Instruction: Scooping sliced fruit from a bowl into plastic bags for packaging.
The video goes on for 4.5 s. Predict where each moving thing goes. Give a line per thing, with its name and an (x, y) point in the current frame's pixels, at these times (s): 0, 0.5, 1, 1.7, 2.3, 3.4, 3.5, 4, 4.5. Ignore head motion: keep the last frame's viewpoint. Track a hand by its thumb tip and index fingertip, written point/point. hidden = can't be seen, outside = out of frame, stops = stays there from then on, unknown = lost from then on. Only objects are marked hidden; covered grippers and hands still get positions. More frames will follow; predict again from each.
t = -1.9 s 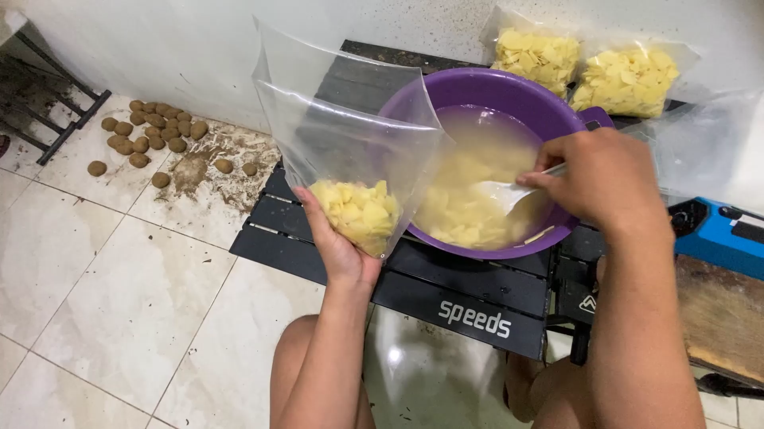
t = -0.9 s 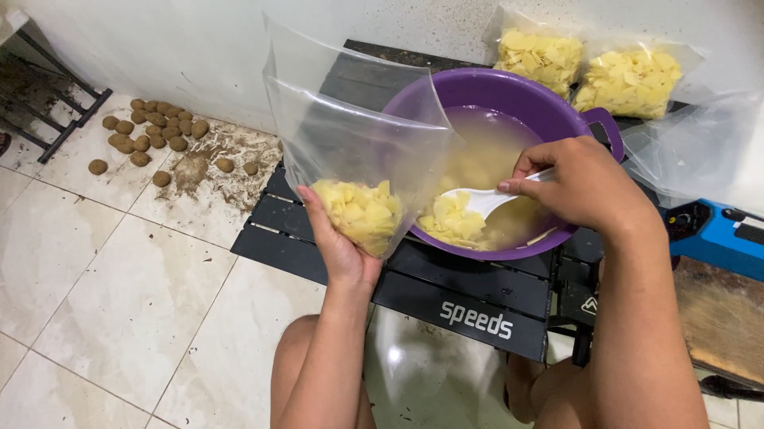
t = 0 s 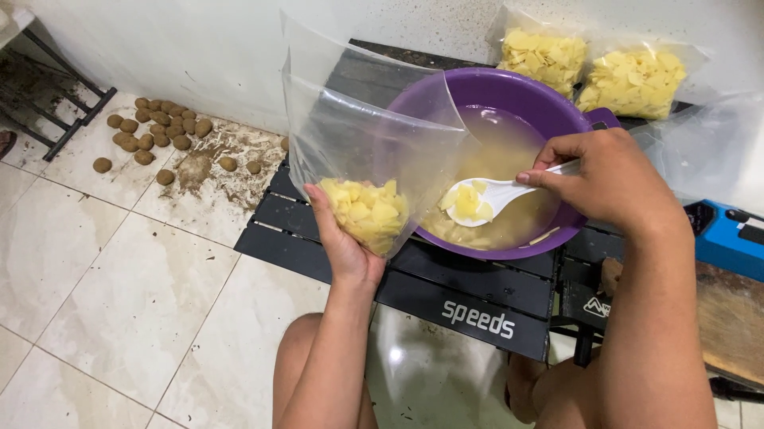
clear plastic bag partly filled with yellow slices: (368, 153) (367, 153) (368, 154) (368, 153) (365, 153) (364, 152) (364, 153) (375, 152) (316, 124)
white plastic spoon: (504, 191) (506, 194) (506, 194) (509, 194) (512, 190) (492, 206) (491, 207) (492, 212) (495, 213)
left hand: (306, 194)/(345, 172) (306, 194)/(346, 171) (306, 194)/(346, 171) (307, 195)/(342, 169) (306, 194)/(339, 169) (304, 193)/(344, 173) (304, 193)/(340, 168) (304, 193)/(354, 184) (270, 171)/(308, 151)
right hand: (528, 181)/(545, 180) (528, 182)/(549, 184) (528, 183)/(545, 185) (535, 183)/(549, 184) (539, 179)/(556, 178) (510, 197)/(529, 200) (510, 200)/(531, 202) (511, 206)/(537, 202) (518, 211)/(536, 206)

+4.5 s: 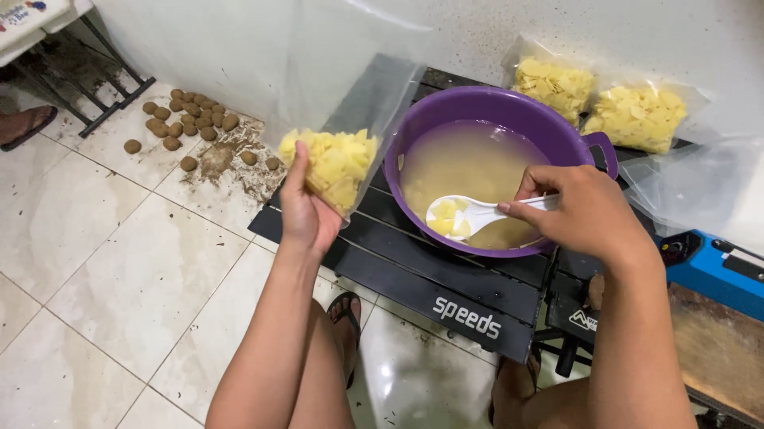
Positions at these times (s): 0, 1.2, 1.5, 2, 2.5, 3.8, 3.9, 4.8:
clear plastic bag partly filled with yellow slices: (344, 113) (417, 138) (442, 164) (506, 225) (512, 249) (489, 220) (486, 220) (484, 183)
white plastic spoon: (489, 212) (626, 103) (574, 140) (529, 196) (522, 205) (519, 210) (517, 209) (555, 160)
left hand: (299, 146)/(333, 137) (347, 148)/(351, 134) (364, 164)/(378, 149) (397, 223)/(429, 202) (399, 244)/(441, 226) (386, 227)/(433, 218) (387, 224)/(433, 217) (376, 204)/(409, 204)
right hand: (510, 211)/(526, 209) (701, 129)/(699, 114) (657, 164)/(652, 145) (570, 187)/(586, 168) (547, 205)/(574, 181) (559, 215)/(577, 185) (555, 219)/(572, 189) (624, 156)/(632, 136)

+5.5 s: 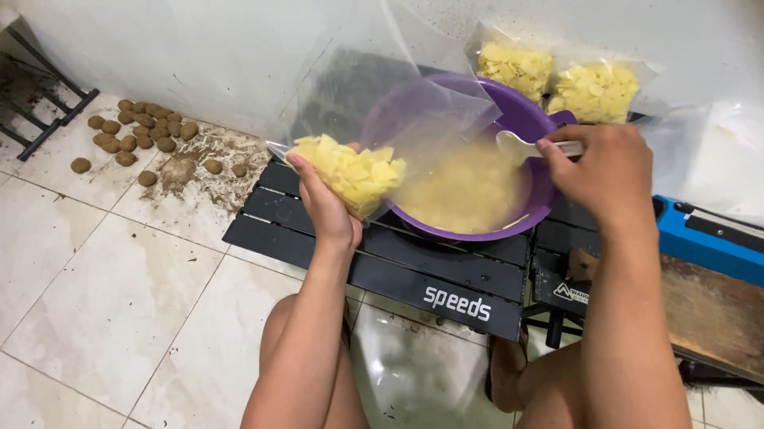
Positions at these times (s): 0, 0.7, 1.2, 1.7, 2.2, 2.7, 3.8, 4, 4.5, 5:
clear plastic bag partly filled with yellow slices: (372, 125) (360, 128) (356, 127) (362, 129) (358, 124) (353, 122) (314, 155) (320, 167) (358, 183) (365, 185)
white plastic spoon: (532, 149) (496, 157) (471, 171) (457, 190) (470, 163) (479, 200) (499, 239) (507, 254) (513, 230) (475, 227)
left hand: (287, 165)/(335, 143) (280, 160)/(317, 139) (276, 161)/(314, 141) (283, 161)/(324, 140) (281, 156)/(316, 134) (289, 155)/(327, 137) (307, 198)/(342, 176) (309, 209)/(339, 194) (308, 222)/(340, 198) (299, 246)/(318, 204)
right hand: (551, 146)/(558, 139) (513, 165)/(510, 164) (490, 176)/(487, 181) (479, 189)/(470, 198) (494, 150)/(486, 156) (512, 198)/(507, 201) (527, 243)/(523, 254) (533, 254)/(531, 269) (545, 230)/(542, 233) (502, 230)/(488, 224)

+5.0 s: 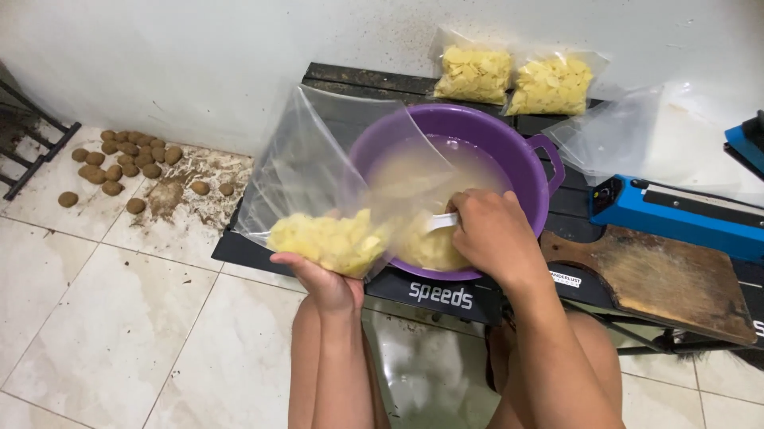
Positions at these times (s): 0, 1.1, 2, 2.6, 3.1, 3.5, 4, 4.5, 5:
clear plastic bag partly filled with yellow slices: (334, 193) (335, 192) (337, 193) (335, 194) (329, 195) (328, 194) (330, 194) (349, 200) (388, 217)
white plastic spoon: (439, 220) (460, 217) (487, 218) (472, 223) (450, 237) (445, 242) (447, 243) (494, 212) (551, 173)
left hand: (276, 256)/(294, 216) (268, 250)/(305, 220) (271, 248)/(289, 218) (273, 246)/(299, 223) (272, 248)/(300, 224) (271, 248)/(298, 223) (273, 245)/(308, 223) (275, 248)/(299, 217) (303, 251)/(316, 219)
right hand: (463, 221)/(452, 217) (478, 216)/(487, 208) (512, 211)/(521, 205) (492, 216)/(502, 218) (474, 229)/(480, 221) (460, 236)/(476, 231) (474, 237)/(476, 230) (541, 196)/(527, 198) (664, 136)/(616, 154)

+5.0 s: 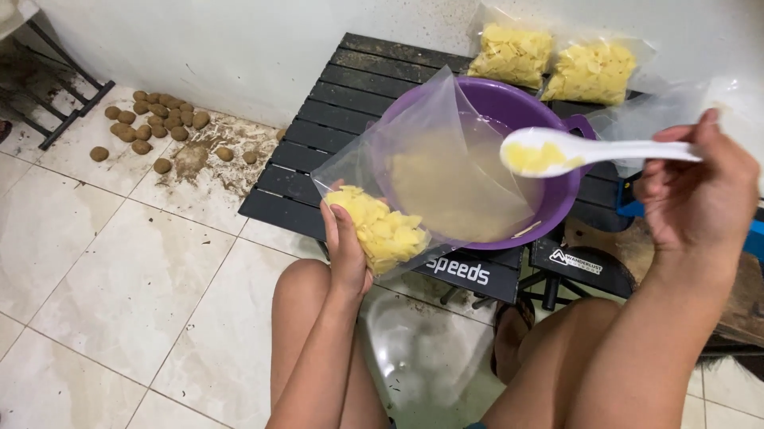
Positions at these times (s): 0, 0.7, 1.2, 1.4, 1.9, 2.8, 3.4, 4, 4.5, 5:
clear plastic bag partly filled with yellow slices: (418, 185) (482, 274) (515, 314) (514, 314) (512, 307) (521, 312) (413, 216) (359, 115) (337, 114) (280, 121)
white plastic spoon: (591, 150) (516, 217) (517, 255) (507, 254) (508, 254) (543, 266) (628, 155) (541, 142) (494, 162) (521, 142)
left hand: (333, 209)/(345, 183) (356, 254)/(409, 231) (409, 283)/(479, 281) (415, 286)/(479, 279) (405, 284)/(460, 268) (400, 294)/(447, 271) (332, 258)/(364, 232) (287, 141)/(325, 129) (262, 133)/(303, 126) (256, 144)/(295, 133)
right hand: (719, 114)/(664, 132) (581, 185)/(566, 186) (526, 260)/(533, 237) (517, 260)/(524, 243) (520, 255)/(529, 245) (582, 265)/(565, 248) (749, 151)/(715, 138) (567, 146)/(576, 138) (527, 161)/(516, 158) (568, 142)/(560, 131)

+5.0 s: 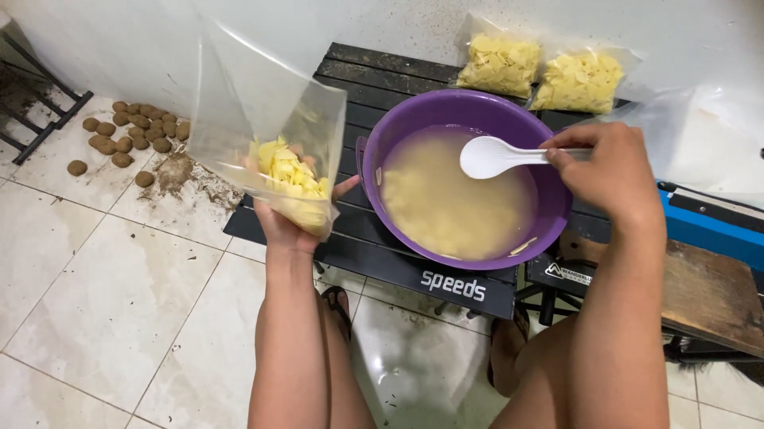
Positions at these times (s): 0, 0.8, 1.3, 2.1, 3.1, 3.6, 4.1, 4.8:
clear plastic bag partly filled with yellow slices: (272, 137) (229, 126) (218, 169) (294, 153) (358, 148) stops
white plastic spoon: (516, 156) (514, 153) (517, 157) (503, 148) (477, 177) (450, 193) (448, 203) (487, 191)
left hand: (247, 162)/(288, 149) (230, 147)/(274, 114) (237, 161)/(291, 158) (287, 183)/(323, 154) (279, 180)/(318, 165) (278, 178)/(321, 163) (282, 176)/(322, 165) (285, 180)/(325, 163)
right hand: (562, 156)/(554, 145) (555, 157)/(550, 145) (559, 158)/(557, 148) (545, 150)/(541, 139) (494, 183)/(490, 169) (456, 187)/(461, 190) (468, 198)/(471, 200) (528, 179)/(525, 177)

